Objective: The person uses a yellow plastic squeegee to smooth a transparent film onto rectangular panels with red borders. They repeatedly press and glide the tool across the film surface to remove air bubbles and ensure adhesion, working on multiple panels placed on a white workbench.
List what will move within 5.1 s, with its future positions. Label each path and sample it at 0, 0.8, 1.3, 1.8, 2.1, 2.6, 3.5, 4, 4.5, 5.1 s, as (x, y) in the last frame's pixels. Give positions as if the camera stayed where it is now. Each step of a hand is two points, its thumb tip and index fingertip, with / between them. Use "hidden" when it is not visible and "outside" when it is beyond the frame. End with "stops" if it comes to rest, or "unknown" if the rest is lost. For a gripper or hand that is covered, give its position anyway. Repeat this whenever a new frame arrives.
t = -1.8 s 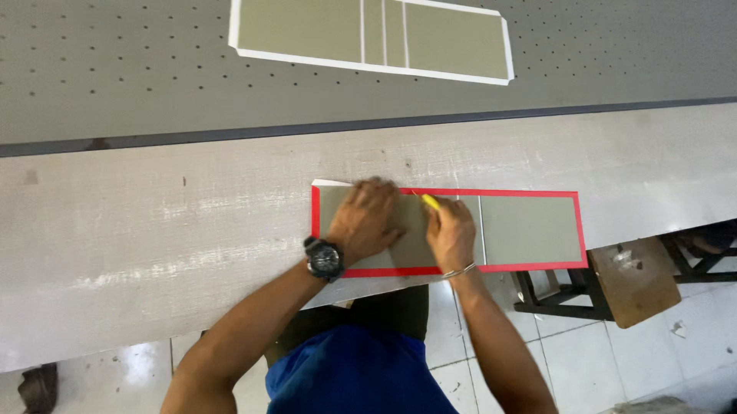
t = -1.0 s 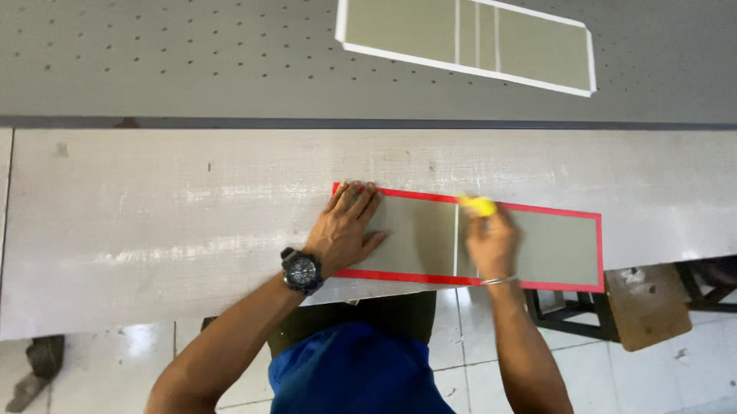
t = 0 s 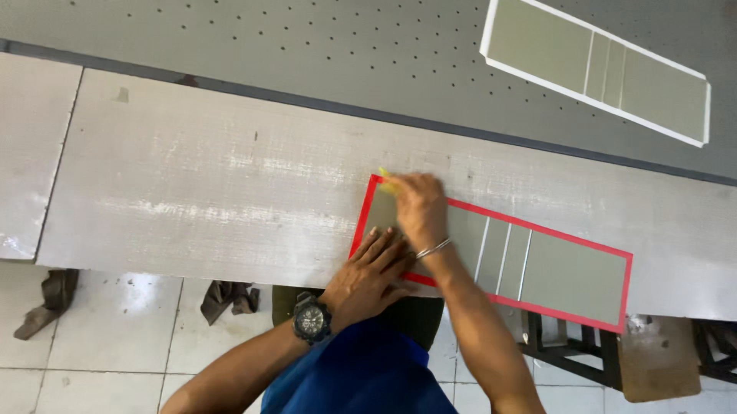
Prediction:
yellow plastic squeegee: (388, 182) (413, 180) (665, 295) (531, 254) (555, 242) (557, 225) outside (293, 81) (334, 73) (461, 76)
red-covered cardboard panel: (495, 255) (591, 268) (591, 259) (545, 231) (514, 237) (406, 211) outside outside outside outside
left hand: (413, 293)/(411, 259) (417, 277)/(422, 257) (425, 275)/(428, 255) (430, 261)/(433, 238) (414, 269)/(420, 241) (314, 187)/(312, 179) (277, 152)/(258, 134) stops
right hand: (395, 190)/(387, 181) (409, 189)/(417, 182) (663, 291)/(665, 301) (527, 261)/(532, 265) (553, 243)/(558, 239) (554, 220)/(549, 218) outside (302, 65)/(298, 63) (343, 63)/(342, 60) (476, 76)/(471, 68)

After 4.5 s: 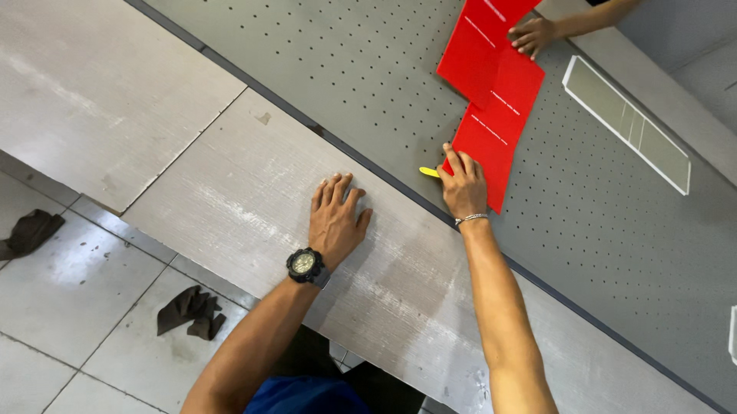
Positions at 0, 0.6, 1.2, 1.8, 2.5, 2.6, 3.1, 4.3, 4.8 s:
yellow plastic squeegee: (430, 173) (518, 215) (513, 217) (551, 237) (510, 239) (509, 240) (506, 243) (488, 242) (487, 243)
red-covered cardboard panel: (499, 121) (556, 143) (586, 169) (607, 185) outside stops
left hand: (369, 212)/(361, 196) (368, 213)/(362, 195) (371, 212)/(366, 195) (373, 213)/(367, 197) (374, 219)/(372, 200) (376, 218)/(380, 204) (456, 228)/(463, 210) (453, 226)/(463, 207) (449, 213)/(450, 188)
right hand: (441, 170)/(440, 166) (530, 221)/(528, 212) (525, 232)/(528, 219) (554, 247)/(560, 240) (502, 238)/(501, 235) (501, 238)/(500, 236) (501, 240)/(503, 239) (482, 244)/(492, 238) (482, 245)/(492, 238)

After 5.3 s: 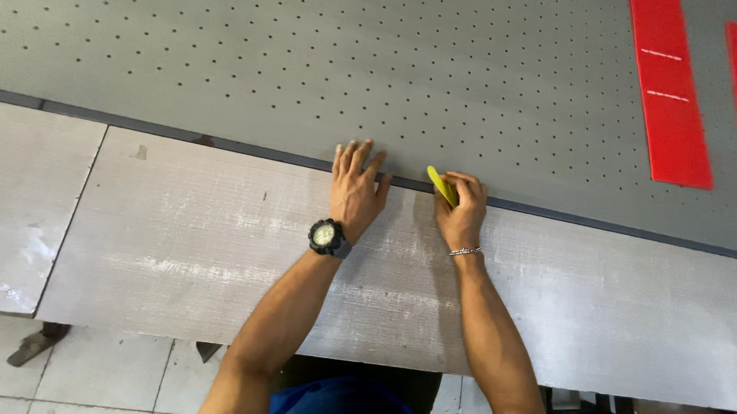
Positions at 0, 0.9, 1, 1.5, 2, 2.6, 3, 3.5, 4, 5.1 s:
yellow plastic squeegee: (441, 185) (423, 193) (425, 190) (437, 191) (438, 191) (438, 191) (435, 191) (428, 192) (428, 194) (445, 190)
red-covered cardboard panel: hidden hidden hidden hidden hidden (123, 33) (123, 33) (123, 33) (123, 33) outside
left hand: (390, 176)/(385, 154) (422, 225)/(418, 192) (421, 225)/(418, 191) (418, 220)/(419, 197) (415, 216)/(420, 196) (416, 217)/(420, 196) (416, 220)/(419, 200) (416, 220)/(417, 200) (412, 220)/(407, 185) (298, 68)/(257, 32)
right hand: (437, 188)/(441, 179) (432, 201)/(431, 178) (433, 200)/(434, 178) (436, 200)/(443, 180) (433, 200)/(443, 182) (432, 201)/(444, 181) (430, 201)/(439, 181) (426, 202)/(432, 181) (426, 203)/(431, 182) (439, 195)/(445, 183)

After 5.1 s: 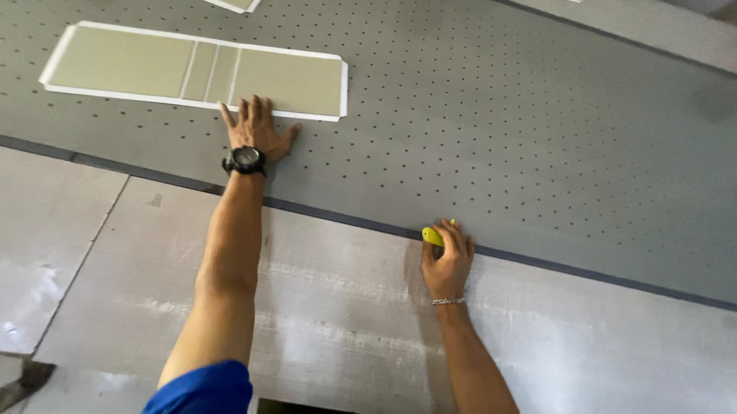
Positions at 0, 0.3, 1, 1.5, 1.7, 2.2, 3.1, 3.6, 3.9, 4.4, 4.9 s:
yellow plastic squeegee: (433, 236) (436, 241) (426, 286) (476, 365) (487, 380) outside (541, 351) (470, 354) (554, 385) (555, 386) (531, 397)
red-covered cardboard panel: (201, 71) (231, 104) (353, 285) outside outside (384, 386) (399, 394) (380, 380) (381, 385) outside outside
left hand: (301, 127)/(268, 98) (322, 149)/(294, 138) (335, 194)/(319, 160) (334, 300)/(309, 287) (338, 339)/(338, 301) (348, 325)/(350, 307) (498, 318)/(533, 323) (506, 322)/(505, 324) (509, 320)/(501, 322) (510, 308)/(502, 308) (501, 304)/(502, 306)
right hand: (427, 240)/(432, 229) (432, 245)/(434, 233) (426, 289)/(425, 281) (466, 362)/(464, 360) (474, 379)/(469, 372) (558, 406)/(554, 403) (528, 345)/(528, 352) (469, 365)/(472, 354) (548, 381)/(549, 372) (541, 381)/(544, 376) (515, 388)/(516, 384)

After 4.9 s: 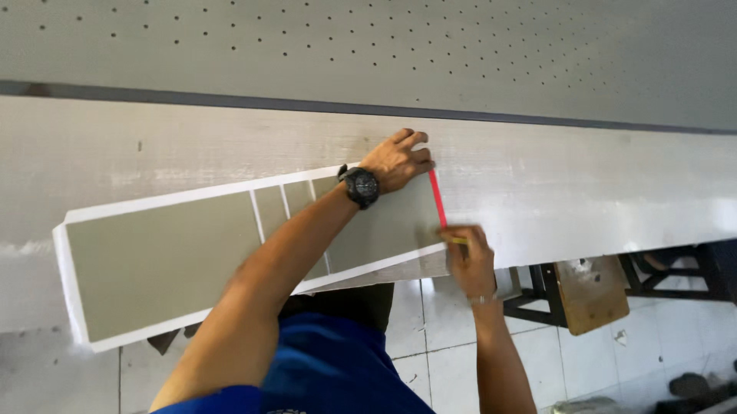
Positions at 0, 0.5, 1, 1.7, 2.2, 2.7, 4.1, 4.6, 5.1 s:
yellow plastic squeegee: (457, 239) (461, 193) (447, 159) (457, 158) (435, 189) (406, 183) (469, 163) (428, 145) (438, 162)
red-covered cardboard panel: (256, 247) (257, 237) (258, 235) (260, 235) (291, 207) (287, 208) (325, 204) stops
left hand: (424, 164)/(426, 166) (397, 184)/(402, 161) (381, 216)/(358, 172) (384, 215)/(369, 185) (406, 198)/(394, 176) (383, 217)/(384, 176) (368, 193)/(357, 139) (374, 196)/(361, 152) (355, 201)/(352, 159)
right hand: (443, 235)/(444, 232) (452, 200)/(458, 198) (441, 171)/(445, 166) (445, 168)/(451, 162) (445, 204)/(430, 183) (412, 190)/(401, 178) (472, 163)/(470, 156) (418, 148)/(414, 144) (450, 177)/(440, 165)

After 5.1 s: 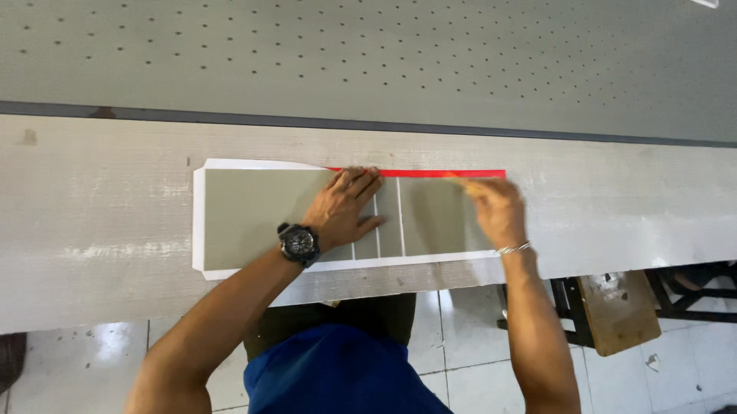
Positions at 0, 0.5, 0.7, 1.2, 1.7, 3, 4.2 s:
yellow plastic squeegee: (463, 182) (506, 176) (440, 170) (429, 162) (508, 237) (463, 174) (374, 182)
red-covered cardboard panel: (359, 217) (357, 218) (356, 217) (360, 217) (359, 219) (413, 225) (413, 228)
left hand: (385, 219)/(382, 178) (382, 220)/(378, 182) (380, 220)/(376, 183) (381, 217)/(376, 185) (377, 217)/(374, 184) (384, 214)/(374, 174) (366, 225)/(368, 194)
right hand: (475, 196)/(466, 184) (508, 183)/(506, 172) (443, 183)/(438, 174) (430, 162)/(431, 159) (511, 240)/(507, 238) (458, 177)/(456, 170) (376, 192)/(375, 184)

